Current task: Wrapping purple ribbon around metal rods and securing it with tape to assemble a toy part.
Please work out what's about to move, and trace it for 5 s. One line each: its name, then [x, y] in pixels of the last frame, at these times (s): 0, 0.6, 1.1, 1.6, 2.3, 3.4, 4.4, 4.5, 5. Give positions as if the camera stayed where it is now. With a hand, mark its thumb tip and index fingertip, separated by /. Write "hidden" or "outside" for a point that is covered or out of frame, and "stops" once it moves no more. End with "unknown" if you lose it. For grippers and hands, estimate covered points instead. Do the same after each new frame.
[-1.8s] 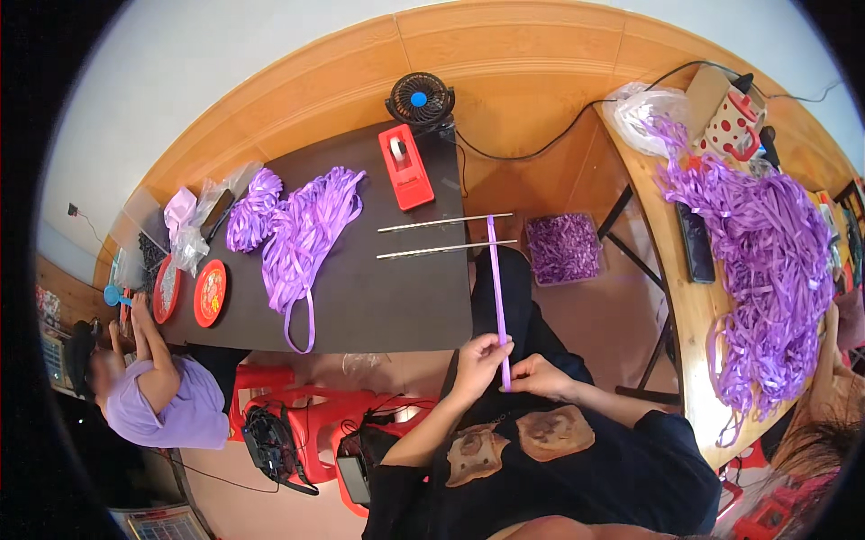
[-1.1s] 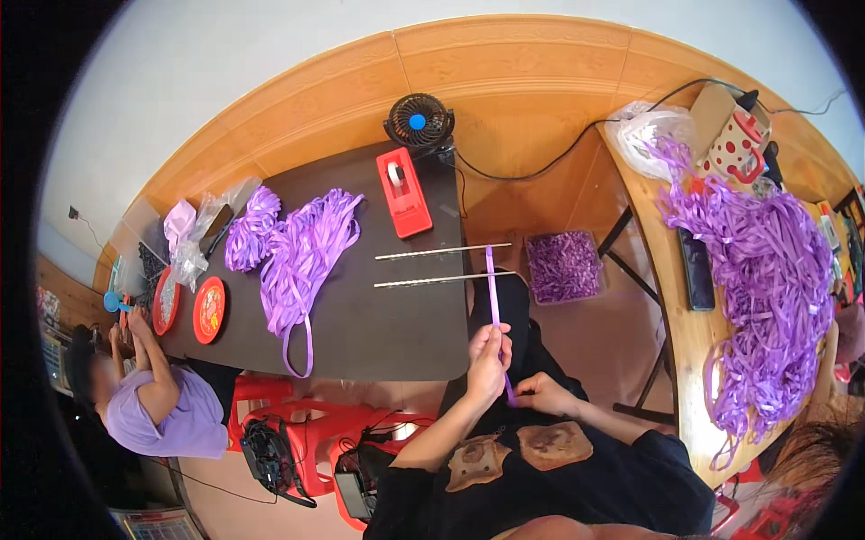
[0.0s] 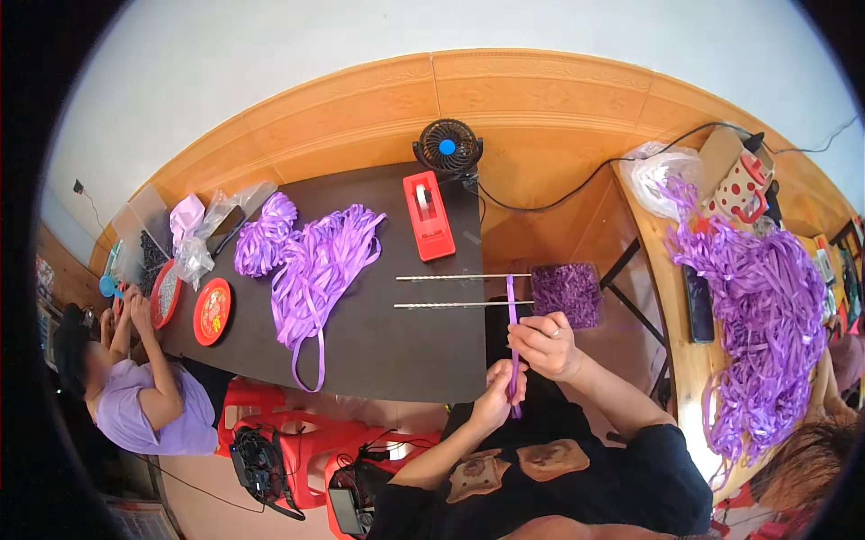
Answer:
purple ribbon loop: [514, 321] [520, 293] [508, 255] [504, 268] [514, 315] [510, 328] [512, 332] [513, 329] [512, 275]
left hand: [505, 364]/[521, 368] [513, 331]/[522, 326] [511, 309]/[514, 302] [509, 292]/[499, 275] [516, 327]/[521, 324] [510, 367]/[515, 366] [505, 378]/[514, 383] [503, 373]/[514, 373] [507, 307]/[510, 302]
right hand: [523, 355]/[515, 342] [524, 255]/[515, 257] [506, 238]/[508, 242] [502, 270]/[507, 270] [541, 341]/[541, 326] [528, 399]/[515, 383] [525, 372]/[518, 359] [526, 363]/[518, 349] [505, 257]/[511, 262]

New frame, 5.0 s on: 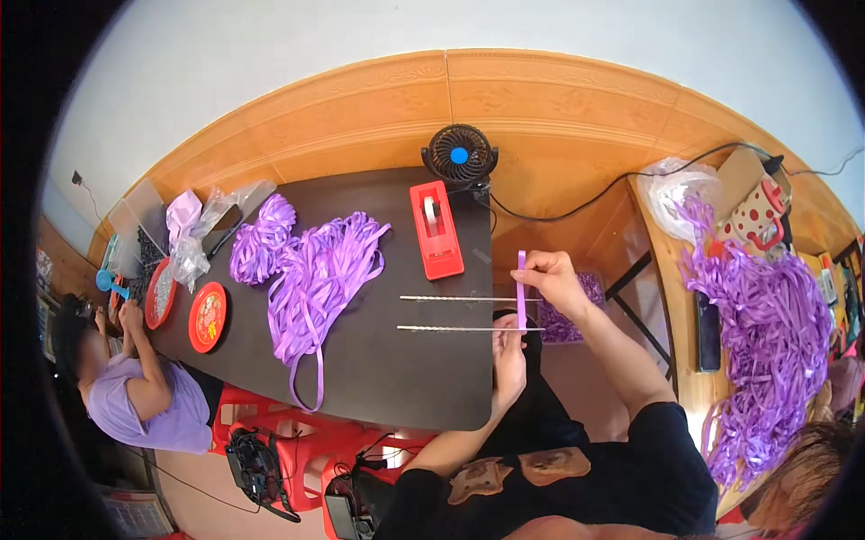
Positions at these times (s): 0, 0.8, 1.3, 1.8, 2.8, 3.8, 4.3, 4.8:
purple ribbon loop: [522, 293] [517, 311] [514, 307] [519, 312] [526, 328] [523, 316] [521, 322] [519, 326]
piece of clear tape: hidden hidden hidden hidden hidden [487, 269] [518, 302] hidden
left hand: [515, 325]/[518, 320] [514, 318]/[517, 312] [516, 337]/[523, 332] [492, 318]/[523, 321] [489, 312]/[528, 326] [492, 316]/[532, 323] [485, 321]/[526, 328] [485, 324]/[525, 330]
right hand: [516, 276]/[522, 281] [527, 319]/[519, 312] [514, 330]/[510, 328] [520, 330]/[511, 333] [441, 230]/[440, 239] [497, 279]/[502, 282] [524, 313]/[528, 316] [520, 317]/[531, 314]

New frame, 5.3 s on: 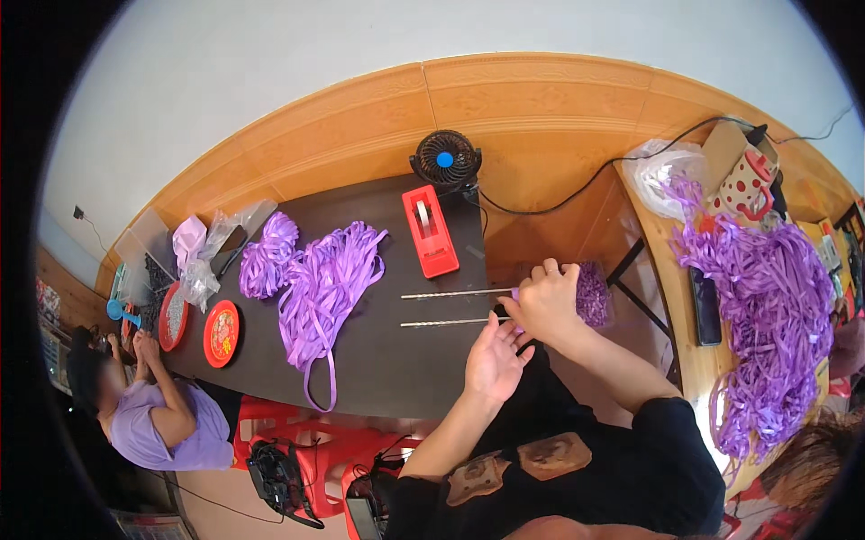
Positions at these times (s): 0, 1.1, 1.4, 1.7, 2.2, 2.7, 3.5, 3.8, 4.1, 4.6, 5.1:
purple ribbon loop: [516, 308] [516, 313] [516, 312] [516, 311] [518, 312] [516, 312] [514, 311] [513, 312] [516, 311] [556, 299] hidden
purple ribbon loop: [320, 382] [320, 382] [320, 382] [320, 382] [320, 382] [320, 382] [320, 382] [320, 382] [320, 382] [320, 382] [382, 349]
left hand: [487, 316]/[521, 320] [487, 323]/[522, 322] [489, 322]/[523, 321] [490, 320]/[522, 319] [490, 319]/[523, 319] [487, 319]/[521, 319] [484, 319]/[521, 320] [484, 320]/[520, 319] [488, 318]/[523, 318] [495, 364]/[514, 350] [430, 366]/[429, 366]
right hand: [509, 303]/[530, 293] [509, 312]/[498, 310] [516, 307]/[503, 290] [523, 300]/[513, 276] [517, 305]/[509, 275] [521, 298]/[502, 278] [506, 309]/[493, 289] [531, 302]/[526, 281] [524, 286]/[517, 276] [566, 276]/[556, 257] [526, 338]/[509, 324]

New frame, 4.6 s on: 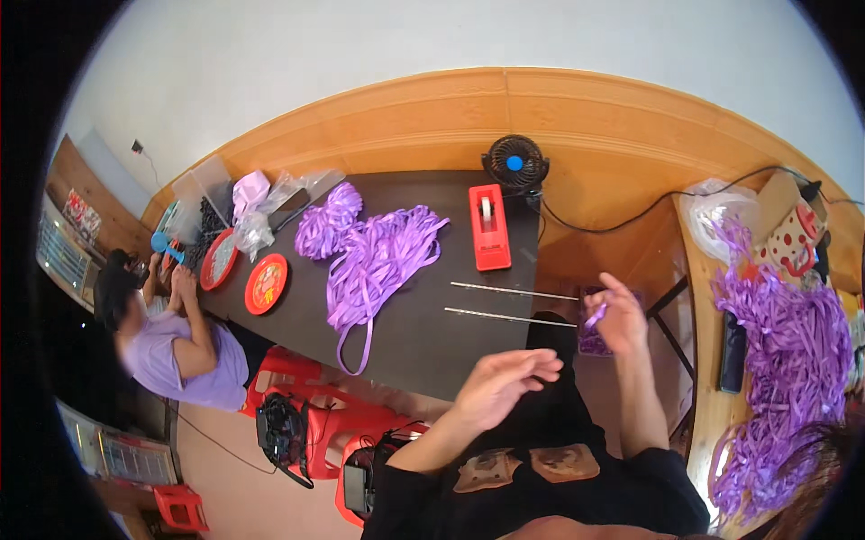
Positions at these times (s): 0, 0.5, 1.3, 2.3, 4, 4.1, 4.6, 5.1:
purple ribbon loop: [354, 347] [424, 327] [621, 368] [593, 373] [552, 340] [551, 341] [570, 378] [580, 382]
left hand: [527, 361]/[547, 353] [465, 353]/[464, 352] [573, 380]/[583, 374] [583, 381]/[586, 383] [533, 354]/[547, 324] [529, 332]/[538, 297] [568, 377]/[581, 359] [579, 386]/[586, 376]
right hand: [610, 296]/[604, 276] [561, 346]/[548, 327] [692, 344]/[642, 355] [633, 334]/[629, 318] [588, 359]/[587, 357] [581, 376]/[582, 375] [579, 374]/[586, 348] [594, 344]/[595, 338]

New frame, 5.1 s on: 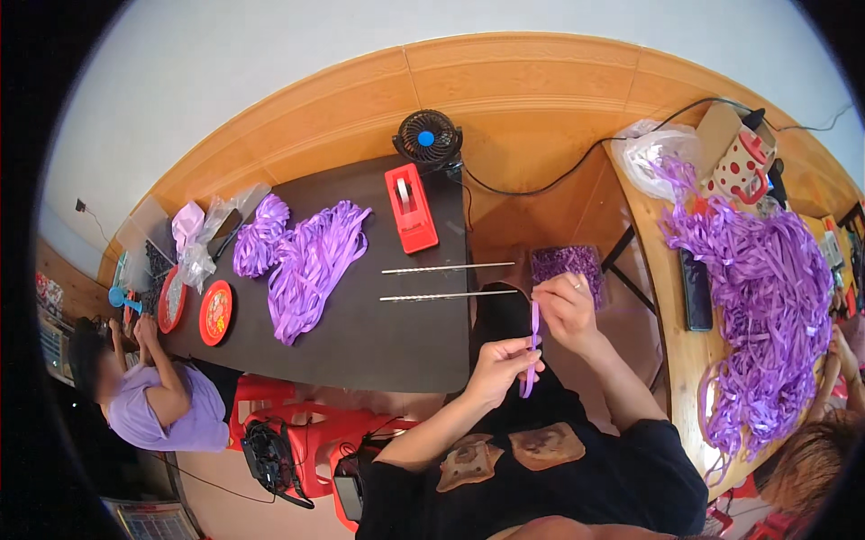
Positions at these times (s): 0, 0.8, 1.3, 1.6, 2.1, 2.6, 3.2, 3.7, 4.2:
purple ribbon loop: [532, 348] [502, 303] [507, 311] [503, 327] [497, 341] stops
left hand: [535, 352]/[541, 341] [493, 292]/[499, 284] [507, 319]/[514, 314] [513, 369]/[520, 363] [503, 392]/[510, 387] [502, 393]/[505, 389] [497, 380]/[499, 380] [497, 383]/[496, 388] [494, 387]/[493, 394]
right hand: [541, 306]/[539, 299] [499, 251]/[494, 245] [492, 293]/[490, 289] [489, 314]/[490, 312] [502, 375]/[499, 373] [502, 422]/[501, 420] [501, 429]/[500, 428] [507, 345]/[494, 336] [502, 368]/[493, 355]

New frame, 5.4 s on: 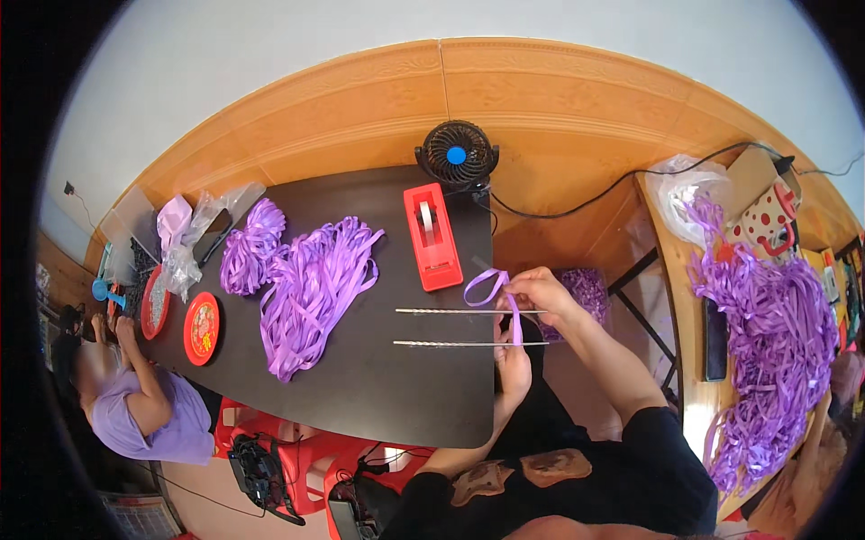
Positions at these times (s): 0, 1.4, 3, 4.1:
purple ribbon loop: [503, 293] [514, 354] [515, 364] [519, 325]
left hand: [513, 326]/[507, 309] [520, 406]/[523, 398] [516, 423]/[523, 425] [515, 320]/[512, 305]
right hand: [506, 288]/[504, 293] [512, 367]/[512, 375] [523, 418]/[517, 402] [511, 307]/[508, 315]

